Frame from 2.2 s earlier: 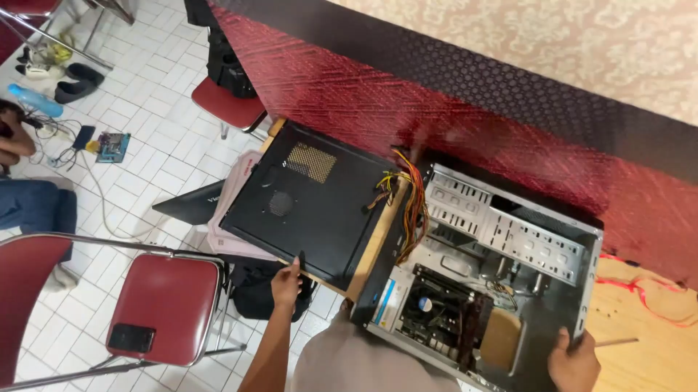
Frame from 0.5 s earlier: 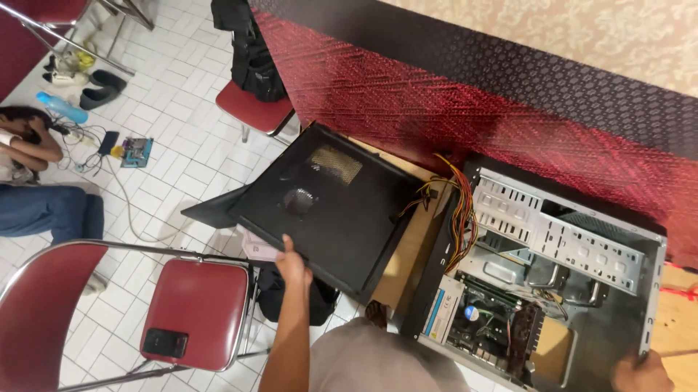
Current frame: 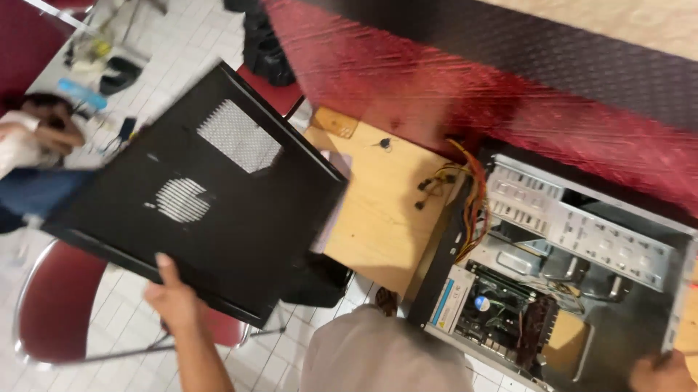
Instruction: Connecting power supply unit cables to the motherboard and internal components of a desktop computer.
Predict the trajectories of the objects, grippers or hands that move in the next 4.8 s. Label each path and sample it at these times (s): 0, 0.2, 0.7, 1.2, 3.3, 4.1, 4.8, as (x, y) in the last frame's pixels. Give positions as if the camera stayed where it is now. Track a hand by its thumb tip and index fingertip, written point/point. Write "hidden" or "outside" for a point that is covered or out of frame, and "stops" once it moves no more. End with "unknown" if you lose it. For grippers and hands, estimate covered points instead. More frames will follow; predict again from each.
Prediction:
black vented computer side panel: (205, 194) (117, 209) (137, 206) (166, 230) (228, 231) (318, 201) (335, 210)
left hand: (160, 258)/(173, 273) (86, 285)/(91, 275) (108, 268)/(121, 273) (123, 278)/(126, 285) (156, 307)/(124, 295) (253, 228)/(252, 235) (290, 247)/(287, 257)
right hand: (653, 355)/(659, 362) (650, 338)/(663, 346) (657, 334)/(657, 348) (394, 249)/(392, 249) (574, 293)/(547, 303) (605, 371)/(605, 362) (604, 368)/(602, 365)

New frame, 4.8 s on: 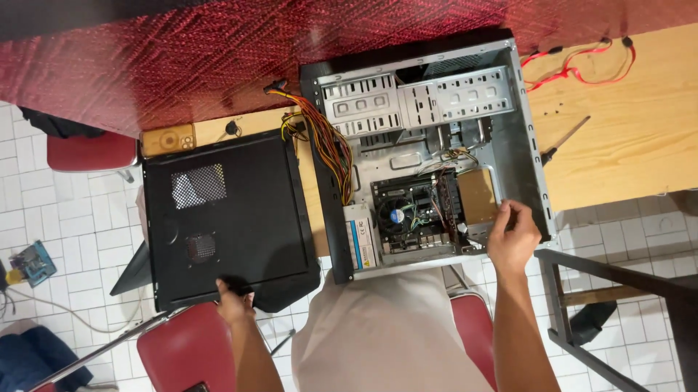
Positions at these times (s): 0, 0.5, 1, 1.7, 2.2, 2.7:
left hand: (218, 278)/(226, 287) (225, 283)/(242, 278) (221, 296)/(243, 288) (298, 307)/(314, 313) (339, 333)/(344, 323) (306, 288)/(307, 293)
right hand: (506, 206)/(505, 203) (496, 206)/(499, 208) (487, 142)/(493, 140) (437, 154)/(428, 142) (446, 153)/(445, 152) (472, 142)/(467, 145)

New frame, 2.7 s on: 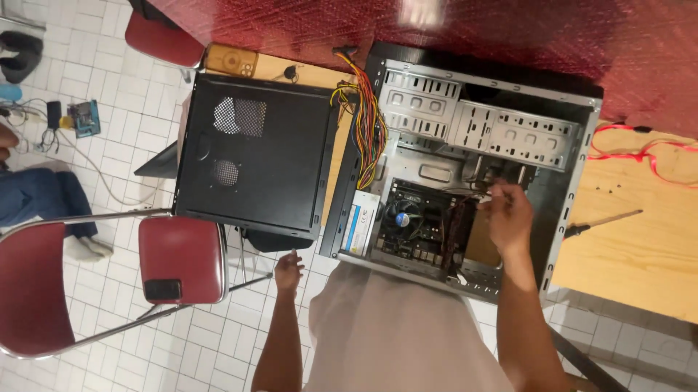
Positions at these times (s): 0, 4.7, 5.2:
left hand: (293, 248)/(292, 253) (369, 73)/(342, 64) (361, 52)/(345, 54)

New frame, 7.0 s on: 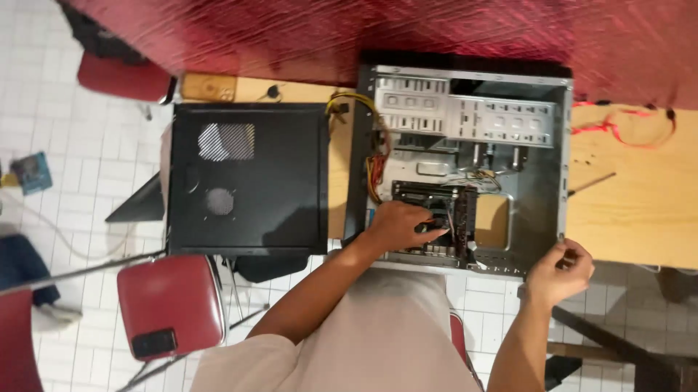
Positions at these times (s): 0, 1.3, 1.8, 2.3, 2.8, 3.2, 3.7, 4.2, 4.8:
multicolored power supply cable bundle: (376, 172) (384, 165) (414, 169) (415, 176) (360, 186) (350, 180) (355, 169) (407, 168) (388, 156)
left hand: (445, 234)/(429, 222) (431, 219)/(424, 207) (485, 239)/(471, 236) (445, 209)/(430, 197) (351, 194)/(357, 198) (321, 203)/(332, 182) (321, 201)/(336, 177) (438, 203)/(422, 165) (415, 197)/(411, 181)
right hand: (564, 246)/(567, 244) (428, 213)/(424, 212) (472, 208)/(463, 214) (468, 240)/(462, 236) (417, 228)/(411, 217) (400, 137)/(388, 142) (420, 169)/(417, 157) (431, 236)/(428, 236) (450, 141)/(426, 147)

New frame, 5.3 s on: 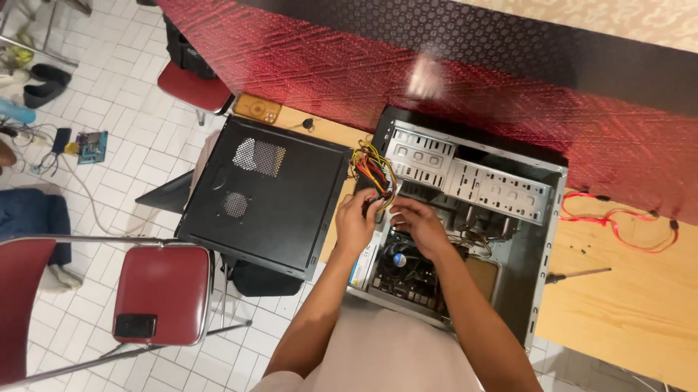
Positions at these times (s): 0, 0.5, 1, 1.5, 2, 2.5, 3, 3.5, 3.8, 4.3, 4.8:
multicolored power supply cable bundle: (374, 174) (386, 184) (389, 193) (417, 212) (413, 217) (414, 223) stops
left hand: (382, 201)/(376, 194) (404, 230)/(388, 199) (387, 222)/(385, 219) (408, 235)/(387, 246) (431, 279)/(427, 274) (424, 285)/(421, 279) (417, 285)/(416, 280) (414, 282)/(412, 277) (415, 284)/(411, 278) (416, 279)/(414, 275) (420, 278)/(419, 272)
right hand: (402, 211)/(394, 201) (402, 215)/(402, 201) (418, 233)/(414, 223) (466, 280)/(457, 268) (433, 286)/(435, 277) (452, 272)/(458, 261) (436, 273)/(438, 276) (431, 274)/(430, 266) (437, 263)/(441, 251) (445, 270)/(451, 261) (444, 273)/(439, 264)

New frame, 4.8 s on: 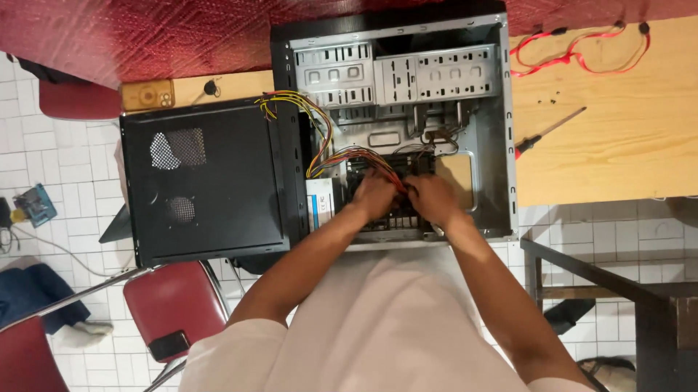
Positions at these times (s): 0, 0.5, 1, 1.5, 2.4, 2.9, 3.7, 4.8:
right hand: (411, 190)/(404, 182) (402, 197)/(401, 190) (399, 195)/(402, 190) (397, 198)/(401, 194) (396, 195)/(402, 192) (394, 198)/(399, 197) (393, 201)/(398, 199) (399, 203)/(403, 199)

